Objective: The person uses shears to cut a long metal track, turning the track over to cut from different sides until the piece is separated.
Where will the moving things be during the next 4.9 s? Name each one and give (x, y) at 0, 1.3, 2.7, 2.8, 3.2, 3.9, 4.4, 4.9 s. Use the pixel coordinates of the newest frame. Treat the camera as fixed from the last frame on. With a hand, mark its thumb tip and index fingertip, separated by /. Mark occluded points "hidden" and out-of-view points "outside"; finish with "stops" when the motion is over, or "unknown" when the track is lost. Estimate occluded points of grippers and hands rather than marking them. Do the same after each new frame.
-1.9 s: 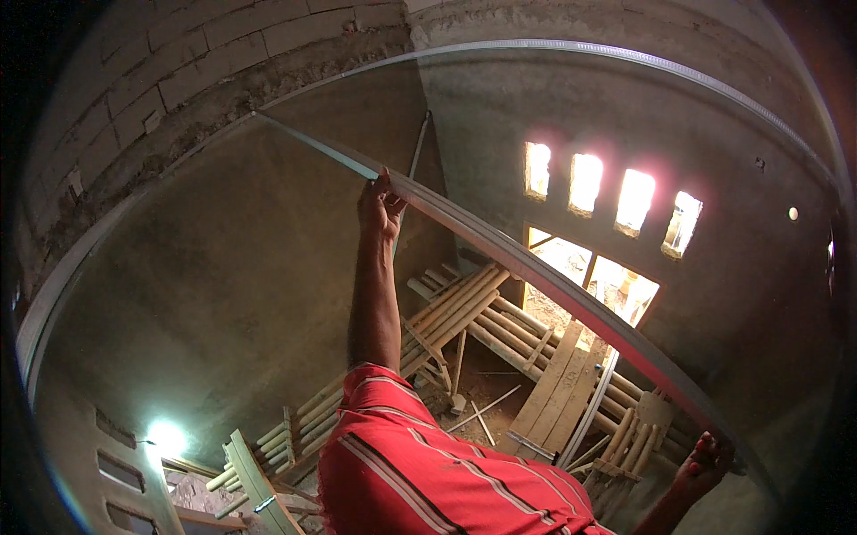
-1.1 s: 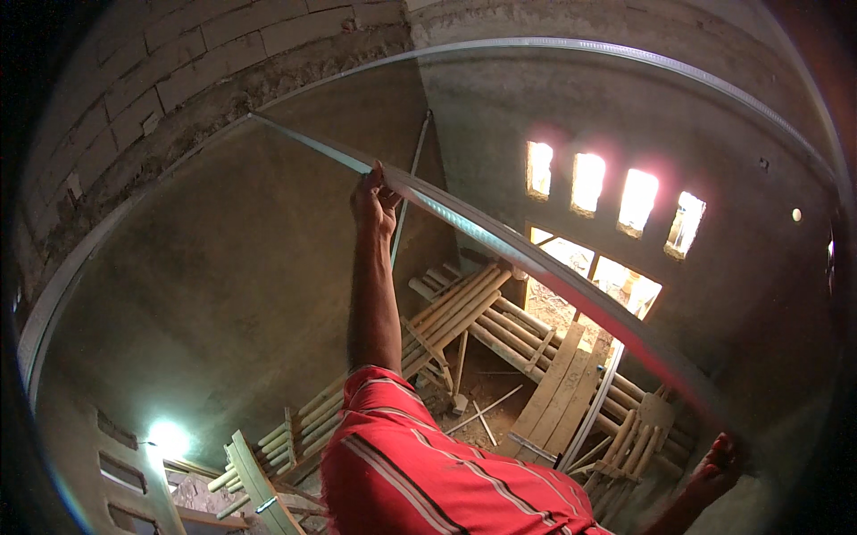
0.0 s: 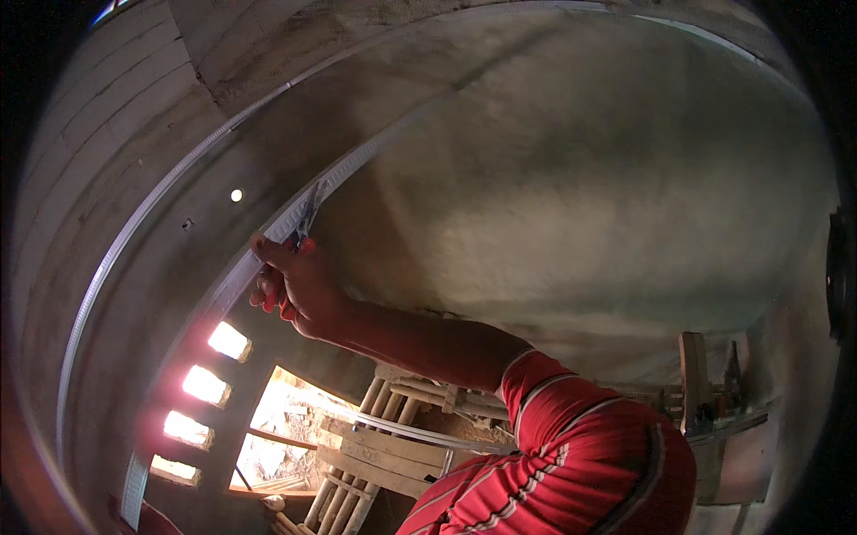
long silver metal track: (230, 288) (331, 486) (373, 462) (381, 462) (373, 446) (369, 433) (383, 436) (392, 444)
red-handled metal shears: (305, 230) (427, 354) (637, 356) (649, 355) (664, 351) (609, 376) (601, 393) (621, 372)
left hand: (135, 534)/(123, 504) outside/(289, 524) (429, 447)/(448, 446) (448, 445)/(467, 446) (457, 425)/(481, 429) (391, 422)/(399, 419) (374, 424)/(379, 427) (342, 437)/(348, 440)
right hand: (262, 244)/(268, 265) (417, 349)/(417, 359) (636, 333)/(635, 352) (652, 332)/(651, 350) (669, 330)/(667, 347) (602, 359)/(596, 373) (592, 415)/(589, 399) (628, 386)/(624, 372)

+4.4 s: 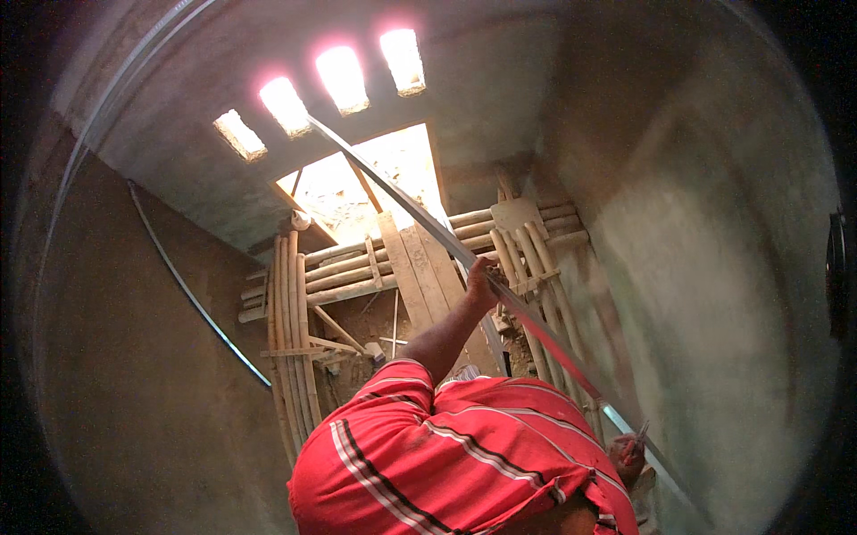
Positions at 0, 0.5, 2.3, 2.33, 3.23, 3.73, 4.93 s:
long silver metal track: (490, 278) (491, 293) (573, 298) (575, 300) (571, 295) (574, 305) (575, 301)
red-handled metal shears: (637, 441) (653, 445) (699, 409) (698, 412) (632, 399) (625, 397) (621, 397)
left hand: (490, 259)/(490, 265) (452, 240)/(452, 247) (425, 187)/(423, 194) (429, 188)/(424, 198) (609, 353)/(620, 328) (608, 362)/(620, 339) (605, 358)/(620, 337)
right hand: (616, 446)/(628, 435) (644, 458)/(653, 447) (685, 396)/(685, 382) (685, 397)/(685, 383) (619, 402)/(616, 400) stops

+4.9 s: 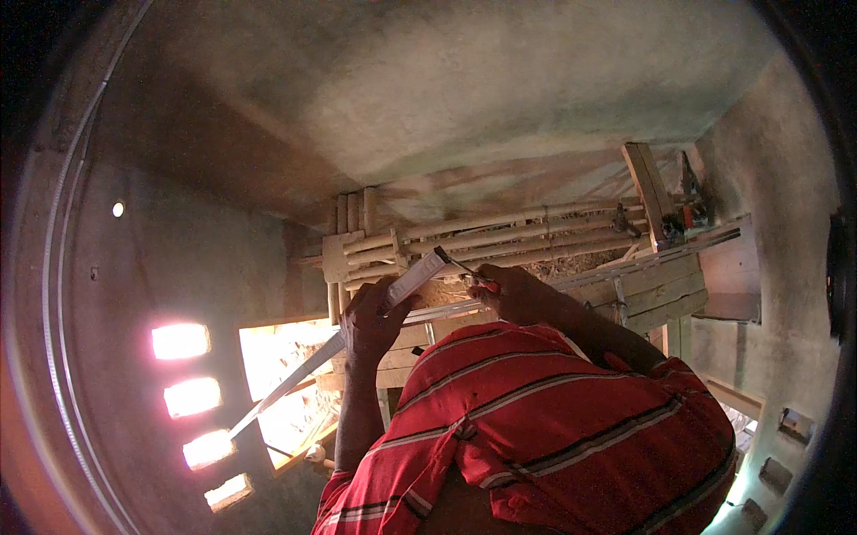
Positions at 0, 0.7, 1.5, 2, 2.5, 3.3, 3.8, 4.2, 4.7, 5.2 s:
long silver metal track: (335, 344) (334, 352) (376, 301) (373, 293) (381, 299) (370, 280) (368, 270) (379, 268) (379, 284) (377, 287)
red-handled metal shears: (474, 274) (466, 284) (452, 289) (448, 284) (450, 285) (437, 267) (434, 259) (440, 260) (447, 270) (449, 274)
left hand: (414, 300)/(393, 278) (412, 309)/(392, 290) (394, 312)/(384, 299) (386, 303)/(377, 292) (401, 309)/(390, 297) (391, 297)/(369, 278) (377, 283)/(365, 264) (385, 281)/(376, 266) (384, 284)/(380, 281) (399, 306)/(384, 277)
right hand: (474, 293)/(477, 283) (465, 300)/(471, 291) (454, 310)/(462, 304) (451, 311)/(456, 304) (447, 302)/(456, 293) (438, 286)/(446, 277) (430, 281)/(436, 274) (439, 281)/(443, 271) (446, 290)/(454, 280) (448, 293)/(462, 287)

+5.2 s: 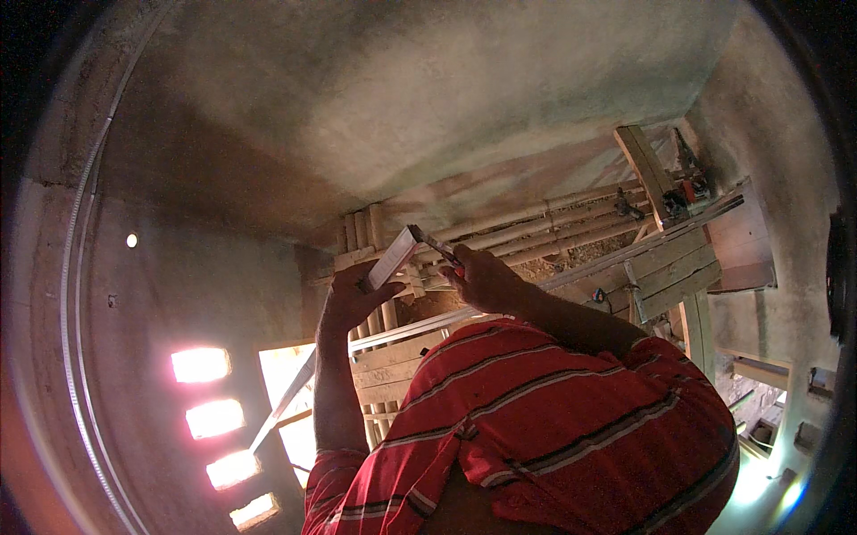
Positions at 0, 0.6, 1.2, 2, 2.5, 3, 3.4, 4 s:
left hand: (401, 289)/(386, 265) (402, 287)/(387, 267) (389, 282)/(374, 264) (389, 271)/(374, 263) (383, 269)/(376, 262) (392, 273)/(383, 264) (388, 272)/(385, 263) (398, 280)/(379, 256)

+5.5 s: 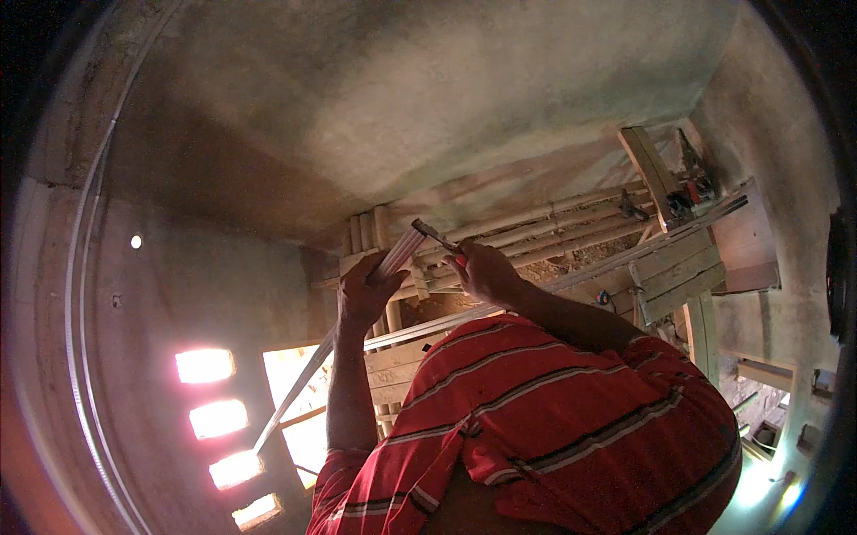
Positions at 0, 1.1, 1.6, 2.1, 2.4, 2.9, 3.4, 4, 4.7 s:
long silver metal track: (387, 265) (383, 246) (381, 241) (381, 233) (377, 230) (378, 233) (382, 242) (388, 250) (388, 247)
red-handled metal shears: (449, 246) (441, 236) (439, 240) (435, 231) (436, 229) (435, 231) (446, 230) stops
left hand: (405, 276)/(386, 256) (395, 259)/(377, 245) (388, 253)/(373, 243) (388, 246)/(370, 237) (384, 245)/(365, 237) (384, 246)/(368, 236) (384, 246)/(380, 238) (389, 254)/(382, 246) (392, 250)/(388, 244)
right hand: (449, 262)/(464, 261) (436, 258)/(450, 245) (440, 254)/(450, 248) (436, 250)/(445, 242) (434, 247)/(448, 247) (435, 245)/(446, 248) (445, 248)/(456, 255) (445, 247)/(457, 250) (445, 246)/(457, 246)

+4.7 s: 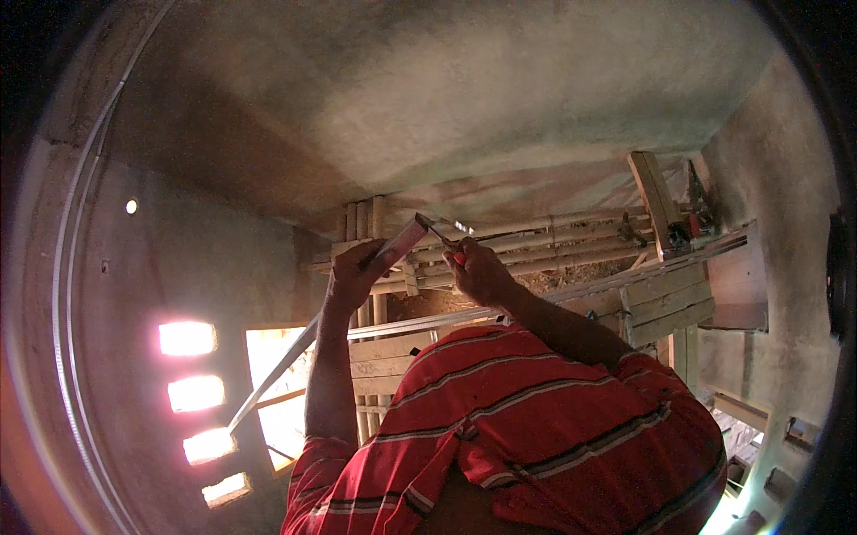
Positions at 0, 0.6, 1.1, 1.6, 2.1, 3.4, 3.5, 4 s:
long silver metal track: (390, 250) (386, 250) (382, 242) (386, 249) (402, 254) (346, 328) (350, 326) (355, 323)
red-handled metal shears: (449, 243) (446, 244) (442, 242) (443, 240) (474, 222) (613, 107) (650, 87) (559, 165)
left hand: (394, 255)/(389, 246) (401, 261)/(389, 245) (387, 251)/(379, 251) (394, 252)/(389, 253) (405, 261)/(404, 251) (293, 376)/(304, 380) (293, 373)/(303, 367) (325, 340)/(334, 336)
right hand: (447, 256)/(459, 257) (444, 256)/(457, 255) (443, 255)/(454, 253) (443, 252)/(454, 249) (457, 246)/(469, 255) (594, 116)/(591, 114) (628, 93)/(624, 95) (567, 134)/(559, 150)

